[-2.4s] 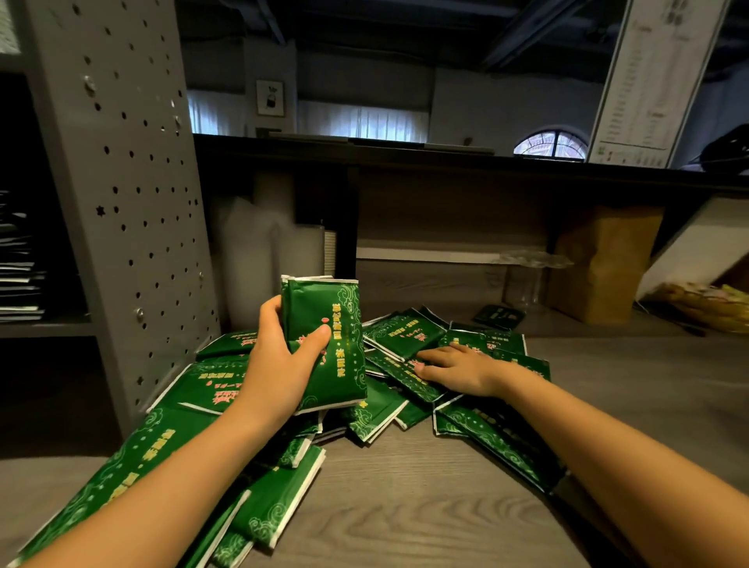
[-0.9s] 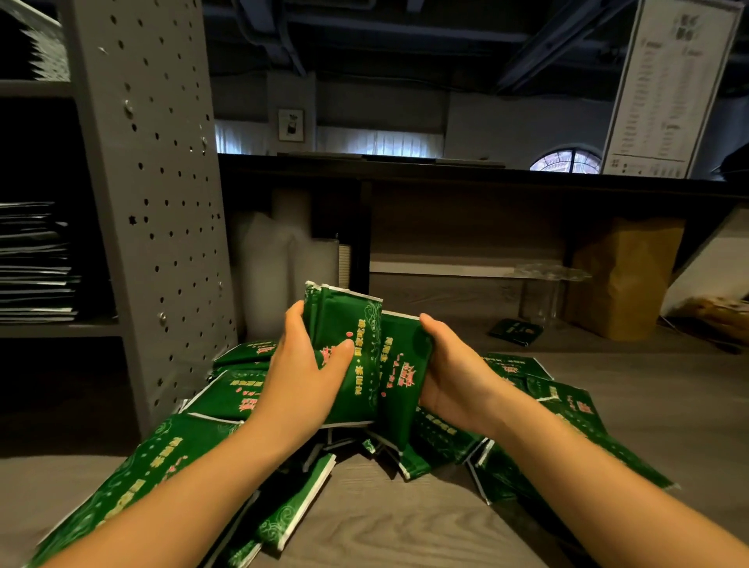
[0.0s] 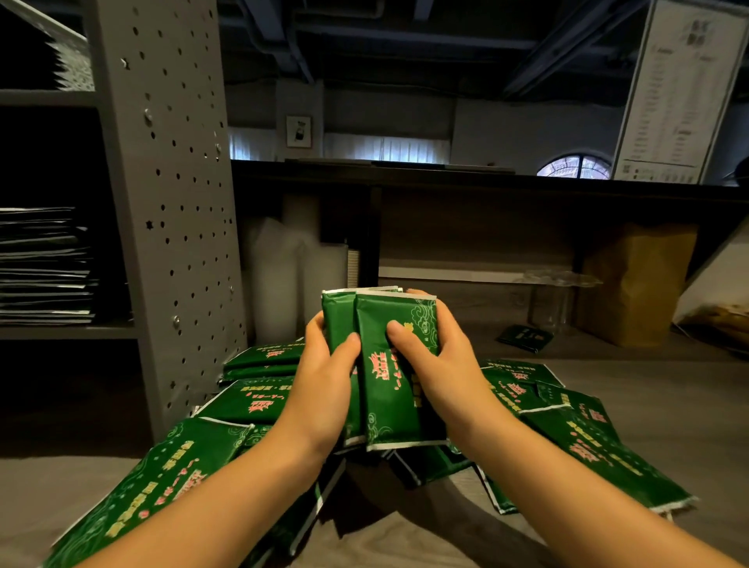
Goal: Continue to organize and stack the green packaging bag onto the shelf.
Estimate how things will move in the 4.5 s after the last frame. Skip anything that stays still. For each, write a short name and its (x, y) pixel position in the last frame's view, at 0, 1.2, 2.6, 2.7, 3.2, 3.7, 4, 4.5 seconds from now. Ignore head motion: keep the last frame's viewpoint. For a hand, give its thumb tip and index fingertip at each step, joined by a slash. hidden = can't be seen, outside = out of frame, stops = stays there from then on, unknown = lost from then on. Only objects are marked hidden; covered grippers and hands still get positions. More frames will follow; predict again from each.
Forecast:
stack of green packaging bags: (369, 365) (365, 334) (345, 358) (346, 359) (360, 354) (339, 346) (344, 353) (344, 355)
green packaging bag: (399, 370) (367, 335) hidden hidden hidden hidden hidden hidden
green packaging bag: (459, 425) (459, 425) (379, 353) (377, 355) (364, 353) (346, 339) (353, 340) (356, 343)
green packaging bag: (524, 337) (524, 337) (524, 337) (524, 337) (524, 337) (524, 337) (511, 335) (490, 331)
left hand: (357, 330)/(363, 308) (364, 310)/(354, 285) (342, 317)/(311, 298) (335, 311)/(312, 294) (376, 329)/(336, 295) (339, 320)/(303, 292) (342, 325)/(313, 301) (345, 328)/(314, 302)
right hand: (387, 327)/(395, 295) (442, 357)/(440, 360) (376, 343)/(377, 299) (370, 347)/(387, 288) (382, 330)/(396, 280) (462, 337)/(478, 332) (477, 341)/(496, 332) (473, 348)/(480, 346)

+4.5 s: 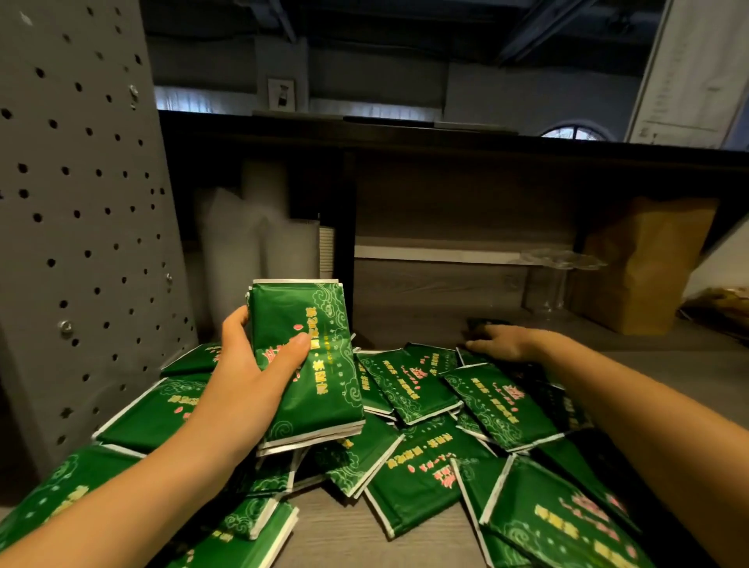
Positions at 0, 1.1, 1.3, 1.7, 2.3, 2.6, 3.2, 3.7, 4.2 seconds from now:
stack of green packaging bags: (305, 364) (299, 356) (301, 354) (299, 360) (297, 371) (355, 396) (340, 394) (338, 397) (331, 391)
green packaging bag: (486, 329) (451, 279) (410, 294) hidden hidden hidden hidden hidden hidden
green packaging bag: hidden hidden hidden hidden (514, 428) (514, 428) (514, 428) (485, 395) (479, 382)
left hand: (305, 331)/(268, 296) (303, 324)/(254, 275) (302, 322)/(250, 272) (306, 327)/(240, 283) (328, 334)/(255, 288) (338, 362)/(329, 325) (360, 372)/(314, 286) (358, 369)/(303, 277) (343, 352)/(285, 282)
right hand: (465, 340)/(471, 337) (459, 288)/(458, 274) (434, 292)/(433, 274) (365, 370)/(347, 305) (357, 389)/(337, 324) (367, 366)/(365, 306) (370, 363)/(378, 288) (475, 397)/(504, 396) (484, 371)/(483, 368)

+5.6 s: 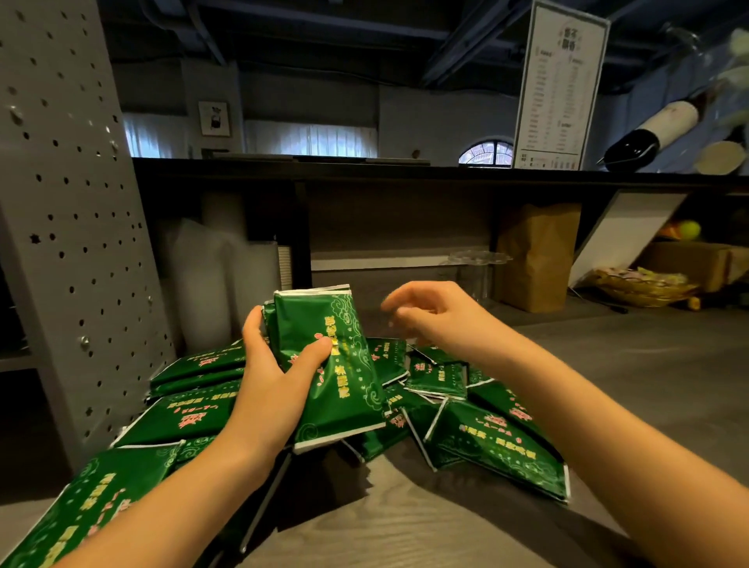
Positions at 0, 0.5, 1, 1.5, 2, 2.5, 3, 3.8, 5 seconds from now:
stack of green packaging bags: (326, 367) (339, 376) (336, 372) (347, 378) (368, 372) (353, 429) (367, 445) (274, 367) outside
green packaging bag: (330, 368) (344, 384) (339, 376) hidden hidden hidden hidden hidden hidden
green packaging bag: (497, 447) (476, 444) (454, 358) (351, 376) (377, 379) (378, 513) (403, 548) (178, 462) hidden
left hand: (326, 336)/(276, 292) (341, 349)/(287, 302) (334, 347)/(298, 306) (320, 326)/(300, 309) (384, 352)/(336, 288) (369, 446)/(349, 370) (410, 462)/(340, 368) (251, 420)/(210, 318) outside
right hand: (399, 310)/(379, 309) (450, 467)/(434, 399) (459, 316)/(452, 327) (376, 326)/(357, 333) (372, 322)/(414, 274) (371, 453)/(396, 330) (353, 487)/(385, 347) (241, 308)/(213, 318) outside

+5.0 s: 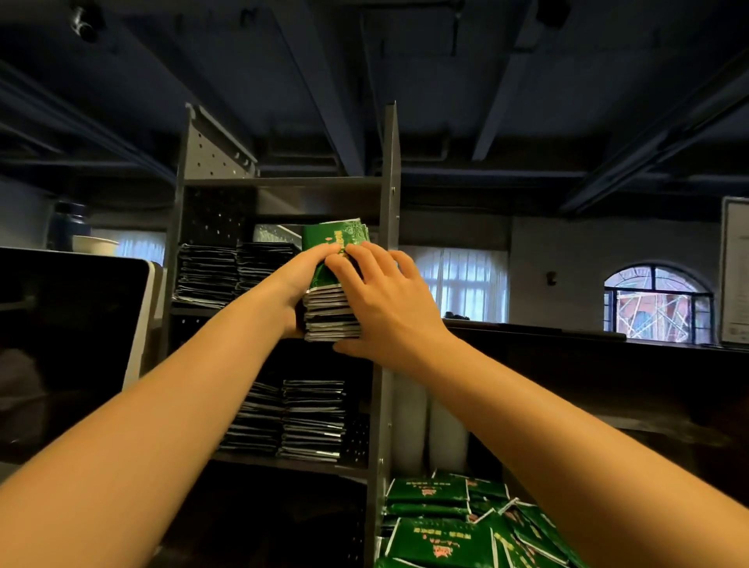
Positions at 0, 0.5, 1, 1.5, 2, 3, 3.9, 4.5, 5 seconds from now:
small stack of green packaging bags: hidden hidden hidden hidden hidden (647, 553) (632, 511) (562, 492) (563, 521)
left hand: (348, 246)/(361, 274) (303, 257)/(313, 282) (334, 308)/(296, 262) (363, 314)/(332, 267) (515, 413)/(509, 375) outside/(570, 527) outside/(574, 530) (552, 493)/(548, 491) (554, 496)/(530, 460)
right hand: (335, 343)/(331, 258) (327, 314)/(325, 237) (326, 301)/(325, 243) (376, 298)/(364, 272) (517, 383)/(505, 376) (631, 539)/(635, 507) (642, 504)/(635, 508) (600, 514)/(602, 493) (659, 545)/(673, 556)

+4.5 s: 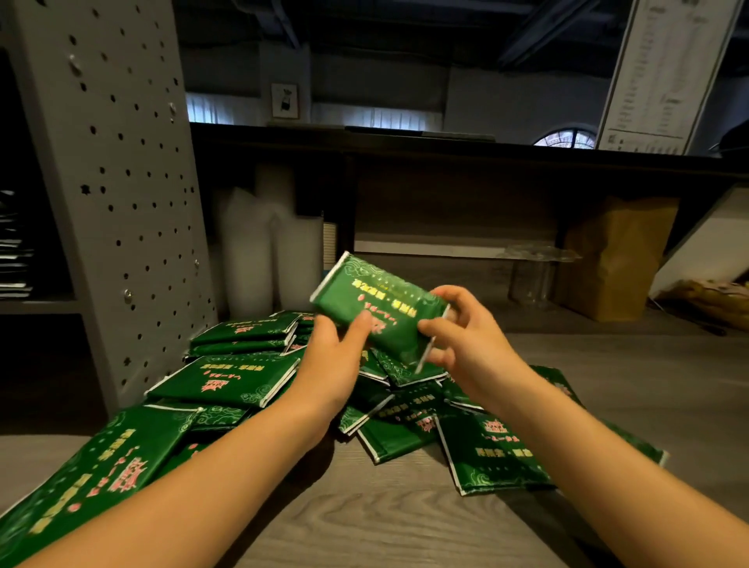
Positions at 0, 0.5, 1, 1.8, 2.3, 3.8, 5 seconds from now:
small stack of green packaging bags: (378, 309) (370, 337) (371, 343) (376, 352) (387, 351) (388, 352) (399, 355)
green packaging bag: (477, 385) (477, 385) (464, 395) (452, 313) (395, 346) hidden hidden
green packaging bag: (630, 445) (630, 445) (630, 445) (630, 445) (630, 445) (418, 347) (409, 355)
green packaging bag: (555, 382) (555, 382) (555, 382) (555, 382) (555, 382) (555, 382) (537, 394)
left hand: (365, 310)/(362, 310) (363, 313)/(341, 277) (363, 319)/(343, 279) (360, 330)/(366, 312) (380, 328)/(367, 296) (368, 309)/(367, 292) (395, 329)/(376, 293)
right hand: (413, 326)/(418, 303) (481, 350)/(494, 357) (444, 387)/(453, 338) (450, 297)/(465, 254) (406, 311)/(417, 267) (422, 302)/(432, 263) (536, 392)/(532, 351)

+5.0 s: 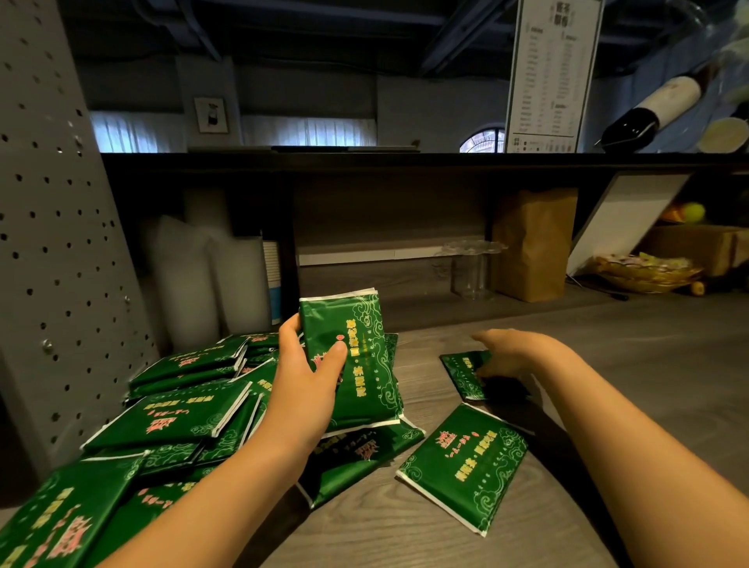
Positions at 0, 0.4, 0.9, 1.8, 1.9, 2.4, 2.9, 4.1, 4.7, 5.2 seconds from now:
small stack of green packaging bags: (349, 362) (346, 360) (333, 370) (334, 361) (331, 361) (336, 360) (359, 372) (280, 352) (268, 340) (259, 339)
green packaging bag: (350, 361) (348, 360) (334, 370) hidden hidden hidden hidden hidden hidden hidden
green packaging bag: (480, 376) (462, 375) (422, 342) (342, 357) (332, 359) (337, 359) (360, 375) hidden hidden hidden
green packaging bag: (463, 466) (463, 466) (463, 466) (463, 466) (463, 466) (463, 466) (470, 500) (275, 342) (249, 338) (242, 337)
left hand: (341, 338)/(319, 306) (337, 338)/(317, 311) (328, 341)/(324, 339) (308, 313)/(300, 312) (315, 320)/(305, 315) (329, 334)/(314, 318) (354, 344)/(347, 328) (252, 313)/(254, 304) (259, 316)/(243, 296) (249, 314)/(224, 289)
right hand: (479, 375)/(473, 337) (458, 379)/(452, 317) (413, 334)/(409, 315) (330, 344)/(367, 278) (322, 345)/(365, 277) (396, 340)/(382, 315) (472, 460)/(472, 424) (320, 298)/(300, 276) (368, 320)/(355, 305) (346, 372)/(360, 345)

